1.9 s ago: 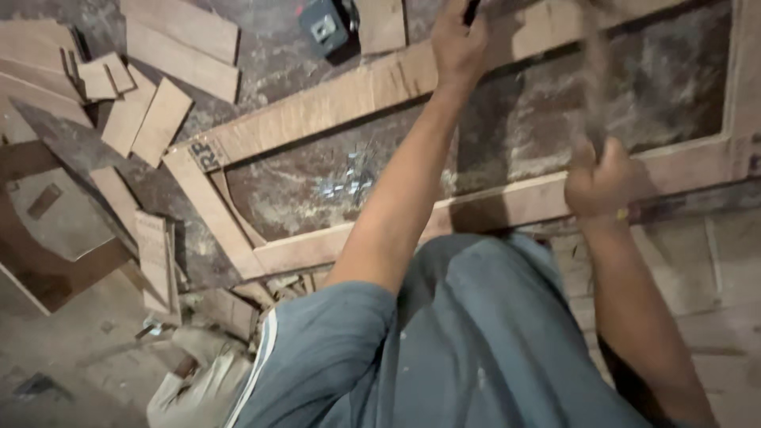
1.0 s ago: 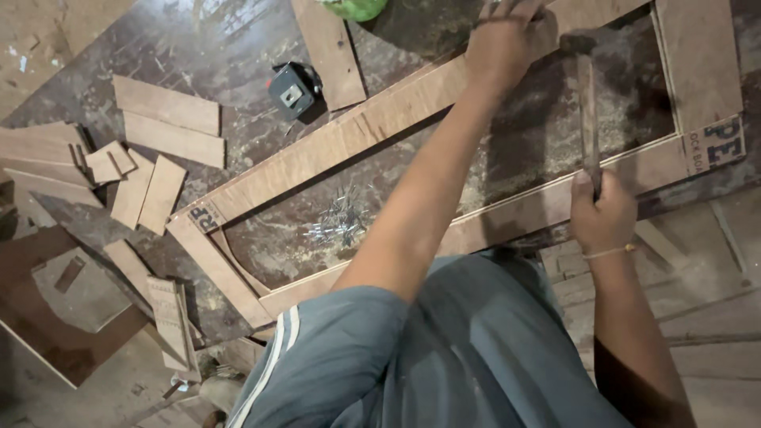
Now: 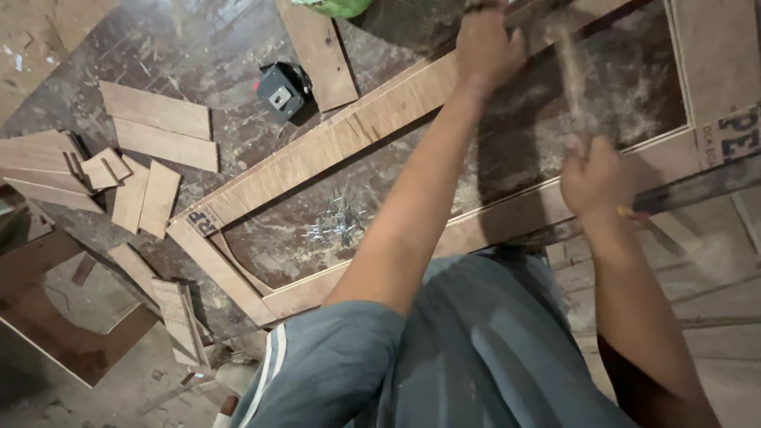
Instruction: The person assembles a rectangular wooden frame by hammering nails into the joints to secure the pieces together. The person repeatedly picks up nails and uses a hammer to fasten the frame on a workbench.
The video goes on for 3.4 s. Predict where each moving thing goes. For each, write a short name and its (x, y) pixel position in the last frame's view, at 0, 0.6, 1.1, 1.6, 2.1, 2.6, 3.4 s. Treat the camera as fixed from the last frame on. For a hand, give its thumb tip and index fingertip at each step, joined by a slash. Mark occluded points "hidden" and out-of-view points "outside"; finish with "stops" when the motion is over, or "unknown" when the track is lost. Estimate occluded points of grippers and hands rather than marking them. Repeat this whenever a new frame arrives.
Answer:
hammer with wooden handle: (573, 81) hidden hidden (611, 207) (547, 254) (587, 199) outside
small bunch of steel nails: hidden hidden hidden hidden (329, 230) (328, 241) (473, 116)
left hand: (519, 22)/(513, 4) (509, 25)/outside (512, 38)/(516, 2) (353, 229)/(335, 206) (325, 238)/(321, 227) (322, 243)/(319, 239) (475, 104)/(474, 99)
right hand: (580, 139)/(587, 147) (586, 165)/(589, 162) (568, 153)/(580, 163) (582, 267)/(578, 277) (528, 309)/(526, 321) (580, 263)/(578, 276) (752, 179)/(748, 194)

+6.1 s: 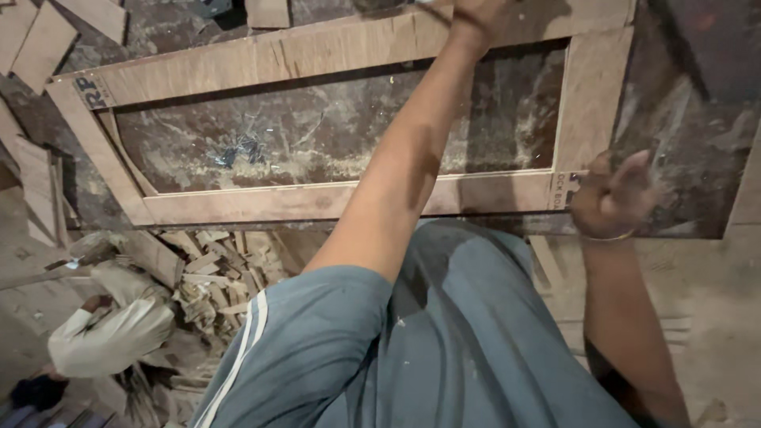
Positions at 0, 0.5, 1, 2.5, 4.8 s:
hammer with wooden handle: hidden hidden (592, 67) (603, 57) (572, 69)
right hand: (591, 159)/(618, 131) (610, 156)/(630, 140) (578, 147)/(600, 107) (587, 142)/(614, 104) (561, 159)/(584, 122)

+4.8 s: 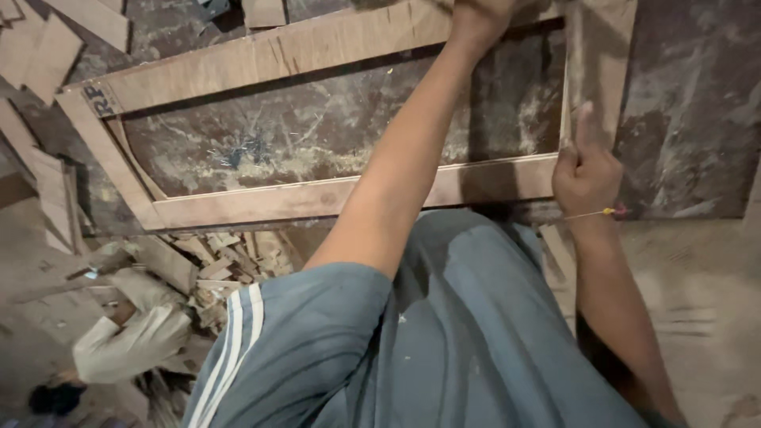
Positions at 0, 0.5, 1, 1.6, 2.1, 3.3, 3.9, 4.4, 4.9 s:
hammer with wooden handle: (577, 59) (578, 60) (580, 61) (587, 66) (531, 68) (508, 62) (493, 57) (503, 55) (507, 65)
small bunch of steel nails: hidden hidden hidden (461, 94) (451, 14) hidden hidden hidden (396, 54)
right hand: (568, 152)/(590, 113) (588, 157)/(620, 137) (571, 152)/(588, 114) (576, 150)/(601, 108) (540, 155)/(557, 113) (528, 145)/(533, 114) (523, 143)/(522, 106) stops

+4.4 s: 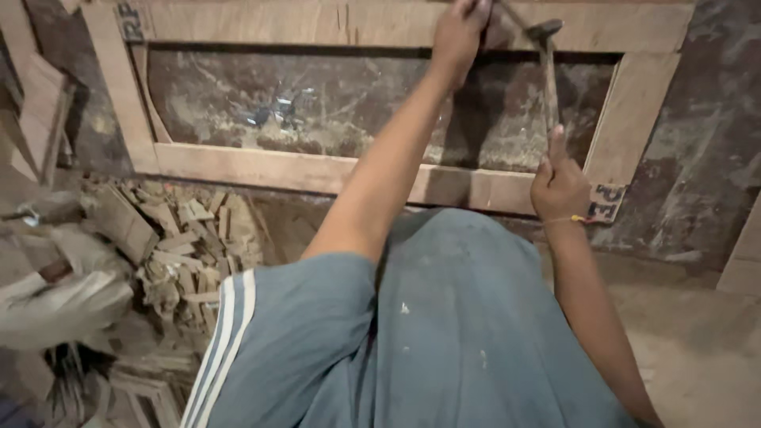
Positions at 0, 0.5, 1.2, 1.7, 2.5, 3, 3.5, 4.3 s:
hammer with wooden handle: (549, 83) (557, 89) (528, 74) (489, 60) (492, 63) (533, 66) (494, 67) (552, 123)
small bunch of steel nails: hidden (456, 55) (454, 14) hidden hidden hidden hidden hidden
left hand: (486, 10)/(489, 22) (459, 56)/(459, 47) (454, 23)/(456, 10) (453, 34)/(456, 18) (449, 40)/(445, 31) (447, 37)/(445, 23) unknown
right hand: (543, 165)/(561, 130) (552, 162)/(569, 125) (534, 150)/(554, 110) (511, 134)/(510, 99) (519, 134)/(514, 95) (524, 138)/(529, 118) (513, 143)/(518, 103) (526, 181)/(532, 173)

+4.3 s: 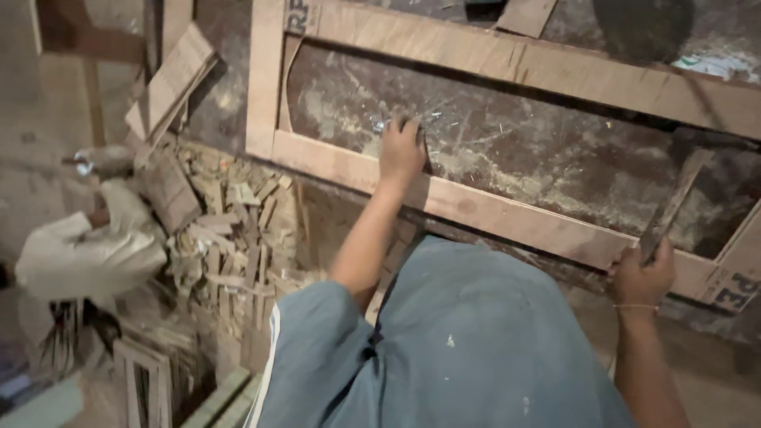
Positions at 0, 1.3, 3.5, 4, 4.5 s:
hammer with wooden handle: (678, 196) (552, 191) (582, 135) (542, 119) (532, 118)
left hand: (423, 133)/(417, 118) (520, 87)/(529, 71) unknown
right hand: (636, 244)/(642, 238) (521, 241)/(549, 228) (544, 198)/(570, 172) (518, 189)/(541, 154) (506, 188)/(527, 153)

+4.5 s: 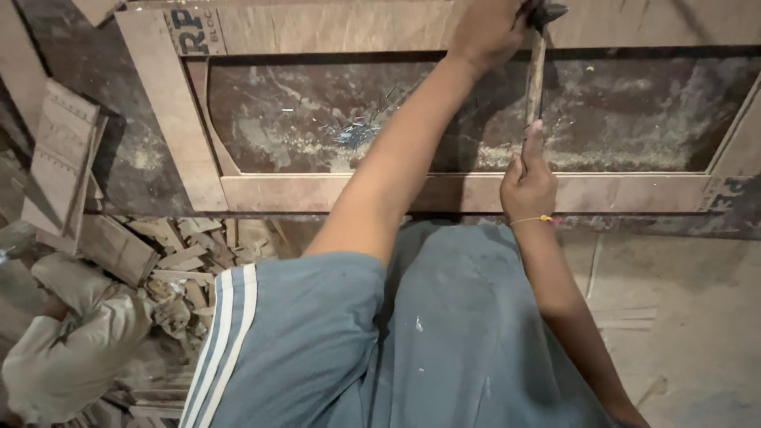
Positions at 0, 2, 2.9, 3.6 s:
hammer with wooden handle: (536, 74) (550, 28) (528, 111) (536, 48)
right hand: (519, 159)/(540, 119) (631, 106)/(597, 44) (534, 185)/(539, 143) (555, 149)/(552, 90)

